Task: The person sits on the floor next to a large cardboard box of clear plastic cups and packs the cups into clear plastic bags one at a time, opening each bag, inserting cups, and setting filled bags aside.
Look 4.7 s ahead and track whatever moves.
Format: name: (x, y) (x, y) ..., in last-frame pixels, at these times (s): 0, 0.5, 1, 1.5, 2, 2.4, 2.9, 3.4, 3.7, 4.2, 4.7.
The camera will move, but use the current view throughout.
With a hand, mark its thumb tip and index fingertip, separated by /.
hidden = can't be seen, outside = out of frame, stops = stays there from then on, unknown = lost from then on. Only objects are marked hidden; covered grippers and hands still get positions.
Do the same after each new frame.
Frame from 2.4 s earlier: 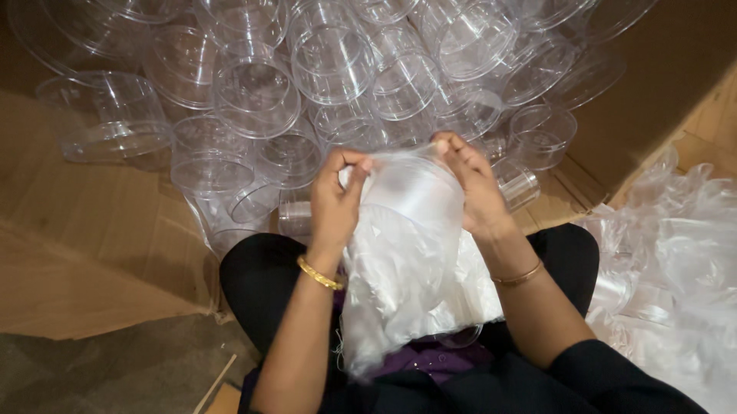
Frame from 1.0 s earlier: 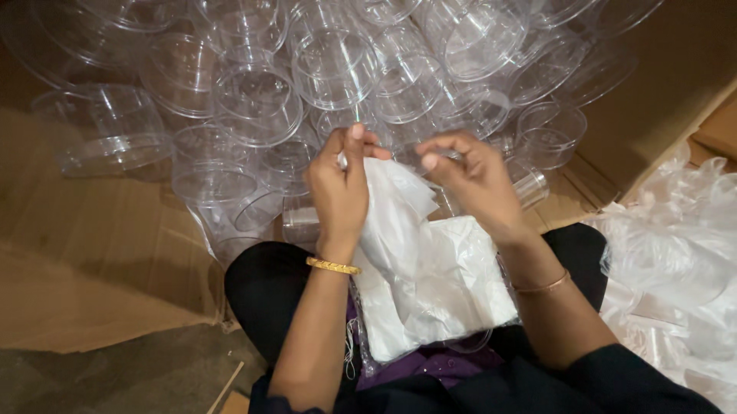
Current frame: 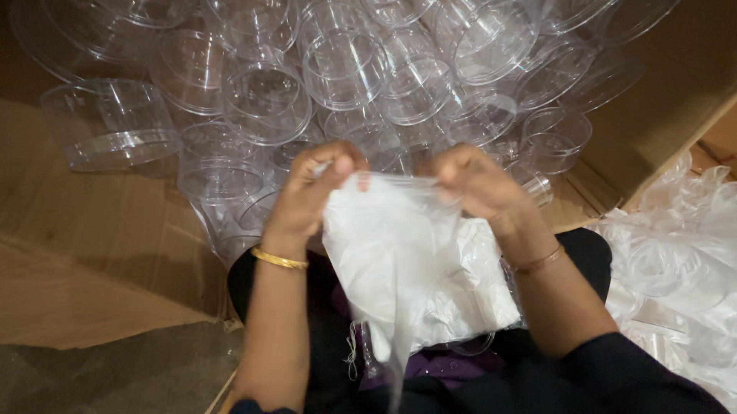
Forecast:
bunch of thin white plastic bags: (363, 247) (294, 184) (332, 212) (345, 233) (361, 222) (367, 210) (408, 209) (397, 213) (412, 211) (412, 219) (356, 200)
thin translucent plastic bag: (409, 236) (368, 74) (378, 162) (435, 126) (404, 267) (675, 275) (677, 312) stops
clear plastic cup: (343, 60) (343, 60) (375, 104) (385, 148) (406, 263) (675, 285) (671, 318) stops
thin translucent plastic bag: hidden hidden hidden hidden hidden hidden hidden (417, 191) (429, 200) (425, 208) (450, 179)
left hand: (351, 161)/(357, 180) (290, 80)/(282, 63) (323, 85)/(333, 77) (324, 142)/(331, 121) (377, 120)/(371, 124) (330, 107)/(353, 120) (373, 110)/(394, 122) (377, 138)/(382, 153) (390, 130)/(393, 153) (392, 135)/(391, 160) (379, 114)/(351, 122)
right hand: (443, 158)/(444, 184) (407, 31)/(401, 14) (426, 57)/(421, 51) (408, 84)/(395, 98) (416, 193)/(398, 204) (679, 229)/(682, 231) (397, 149)/(397, 140) (442, 119)/(428, 118) (432, 120)/(424, 122) (435, 132)/(431, 144) (499, 101)/(492, 104)

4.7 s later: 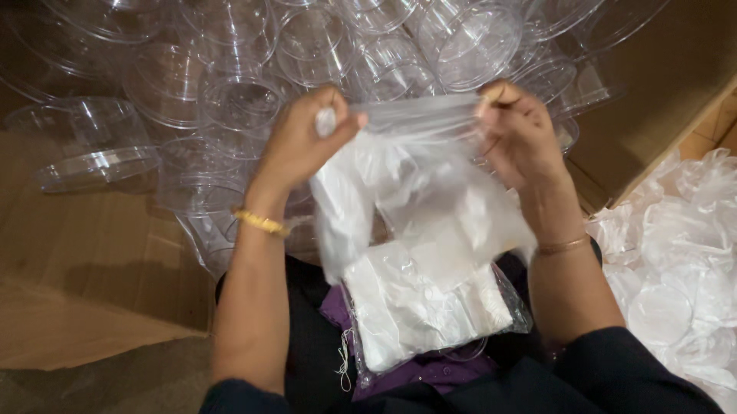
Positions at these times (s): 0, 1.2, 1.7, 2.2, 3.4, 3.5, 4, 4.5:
bunch of thin white plastic bags: (343, 207) (320, 204) (328, 230) hidden (432, 244) (431, 246) (418, 252) (397, 267)
thin translucent plastic bag: (438, 184) (366, 191) (390, 185) (389, 281) (659, 252) hidden hidden hidden
clear plastic cup: (391, 78) (341, 123) (348, 157) (391, 254) (654, 249) hidden hidden hidden
heap of bagged plastic cups: (677, 285) (677, 285) (677, 285) (677, 285) (677, 285) (677, 285) (720, 291) outside
left hand: (363, 119)/(336, 128) (293, 101)/(301, 91) (293, 131)/(308, 131) (363, 126)/(362, 129) (414, 168)/(424, 164) (414, 171)/(424, 169) (401, 176)/(412, 173) (391, 190)/(399, 187)
right hand: (484, 104)/(478, 107) (389, 101)/(387, 85) (387, 106)/(383, 106) (401, 154)/(363, 169) (600, 208)/(616, 202) (619, 215)/(637, 207) (662, 276)/(698, 241) (605, 142)/(612, 109)

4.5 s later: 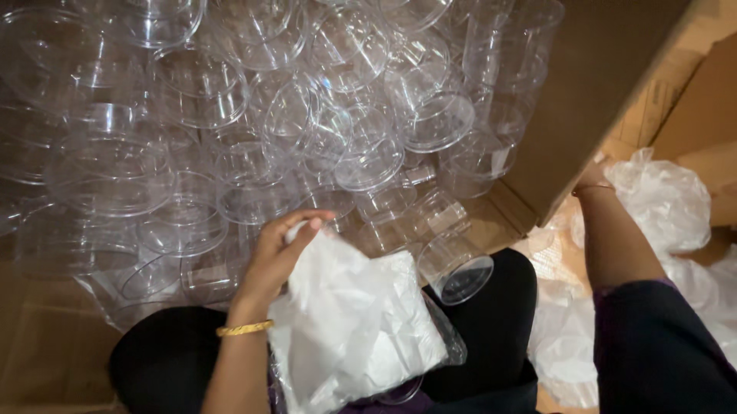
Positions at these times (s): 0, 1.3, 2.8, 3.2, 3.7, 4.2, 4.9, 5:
bunch of thin white plastic bags: (332, 305) (327, 303) (324, 317) (322, 307) (318, 308) (340, 319) (353, 307) (347, 312)
heap of bagged plastic cups: (656, 253) (668, 281) (646, 298) (641, 306) (634, 291) (621, 358) stops
left hand: (319, 224)/(331, 219) (309, 218)/(315, 214) (292, 224)/(299, 220) (311, 217)/(315, 212) (305, 213)/(305, 208) (348, 245)/(343, 233) (343, 224)/(329, 230) (340, 225)/(331, 227)
right hand: (539, 154)/(543, 121) (523, 214)/(535, 174) (667, 304)/(699, 300) (529, 334)/(554, 277) (629, 249)/(671, 238) (359, 278)/(340, 228) (371, 251)/(375, 208) (366, 266)/(365, 227)

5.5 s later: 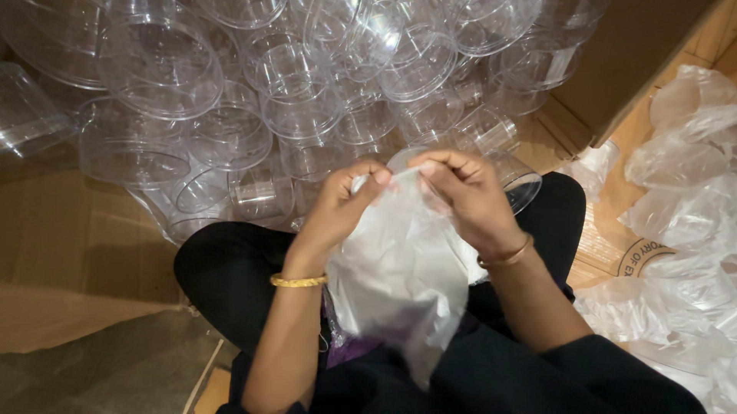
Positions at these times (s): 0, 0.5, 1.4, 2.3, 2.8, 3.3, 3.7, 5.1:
bunch of thin white plastic bags: (374, 253) (359, 286) (352, 147) (342, 167) (381, 139) (374, 157) (370, 168) (341, 197)
thin translucent plastic bag: (415, 265) (435, 275) (410, 120) (389, 181) (711, 168) (701, 212) stops
clear plastic cup: hidden hidden (375, 59) (393, 207) (710, 175) (707, 217) stops
thin translucent plastic bag: hidden hidden hidden hidden hidden hidden (372, 144) (389, 146)
left hand: (388, 176)/(393, 187) (379, 230)/(364, 226) (317, 25)/(318, 26) (351, 6)/(345, 6) (356, 30)/(364, 30) (332, 40)/(354, 60) (322, 55)/(343, 76) (331, 113)/(315, 125)
right hand: (427, 172)/(417, 179) (483, 227)/(479, 231) (430, 23)/(425, 23) (454, 143)/(422, 151) outside (414, 103)/(411, 93) (400, 98)/(393, 81) (480, 43)/(463, 53)

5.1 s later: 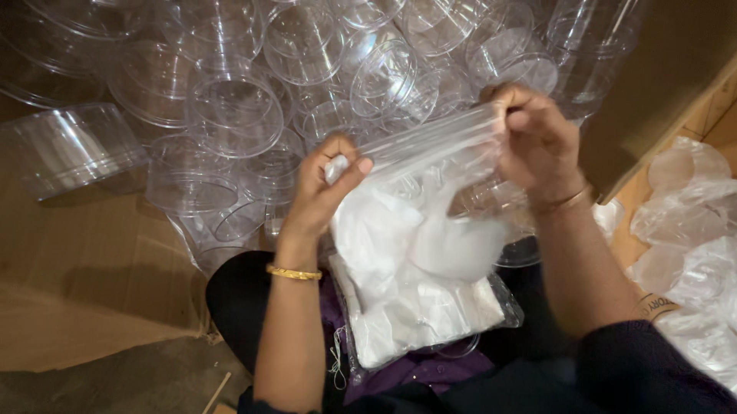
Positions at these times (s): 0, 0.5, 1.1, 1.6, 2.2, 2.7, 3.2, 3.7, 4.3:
bunch of thin white plastic bags: (371, 236) (386, 225) (385, 204) (407, 195) (467, 204) (456, 232) (444, 246) (418, 223) (402, 207)
thin translucent plastic bag: (443, 195) (431, 137) (489, 159) (462, 194) outside outside stops
clear plastic cup: (386, 78) (386, 78) (457, 104) (450, 232) outside outside stops
thin translucent plastic bag: hidden hidden hidden hidden hidden (517, 218) (514, 245) (527, 174) (530, 151)
clear plastic cup: hidden hidden hidden hidden hidden hidden hidden (446, 108) (449, 126)
left hand: (369, 160)/(352, 169) (370, 114)/(357, 93) (405, 93)/(398, 96) (460, 79)/(453, 78) (462, 96)/(467, 122) (468, 160)/(472, 145) (458, 152)/(452, 163) (429, 149)/(412, 158) (428, 106)/(422, 93)
right hand: (510, 112)/(495, 119) (449, 64)/(422, 51) (501, 87)/(493, 90) (470, 166)/(438, 165) (713, 222)/(718, 205) (489, 158)/(490, 150) (494, 145)/(487, 145) (594, 160)/(565, 142) (475, 163)/(474, 148)

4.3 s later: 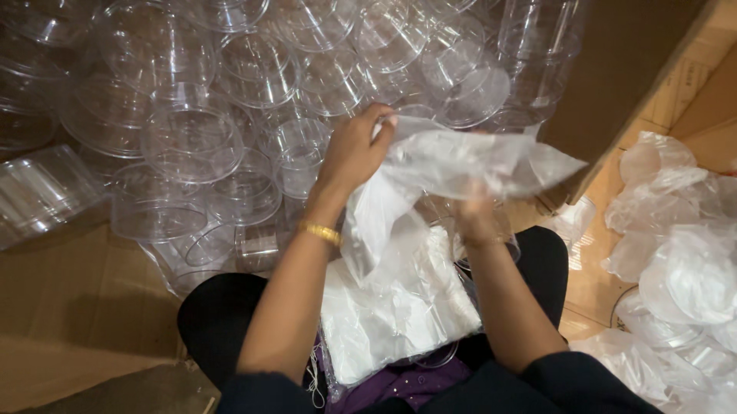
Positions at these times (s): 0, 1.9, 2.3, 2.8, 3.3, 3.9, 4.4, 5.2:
bunch of thin white plastic bags: (374, 219) (418, 225) (420, 242) (413, 283) (434, 279) (409, 254) (399, 273) (440, 226)
thin translucent plastic bag: (478, 161) outside outside outside outside outside outside hidden
clear plastic cup: (412, 138) outside outside outside outside outside outside hidden
thin translucent plastic bag: hidden hidden (438, 229) (463, 289) (524, 221) (486, 176) (463, 279) (727, 296)
clear plastic cup: (484, 240) (484, 240) (484, 240) (484, 240) (484, 240) (432, 198) (469, 268) (730, 290)
left hand: (392, 119)/(386, 108) (398, 127)/(410, 149) (420, 171)/(427, 171) (417, 230)/(417, 233) (449, 221)/(453, 202) (393, 187)/(397, 180) (430, 172)/(434, 168) (433, 138)/(438, 147)
right hand: (446, 171)/(444, 156) (527, 186)/(533, 156) (451, 171)/(443, 165) (546, 255)/(520, 281) (516, 230)/(515, 223) (457, 190)/(452, 177) (490, 198)/(445, 210) (453, 179)/(457, 164)

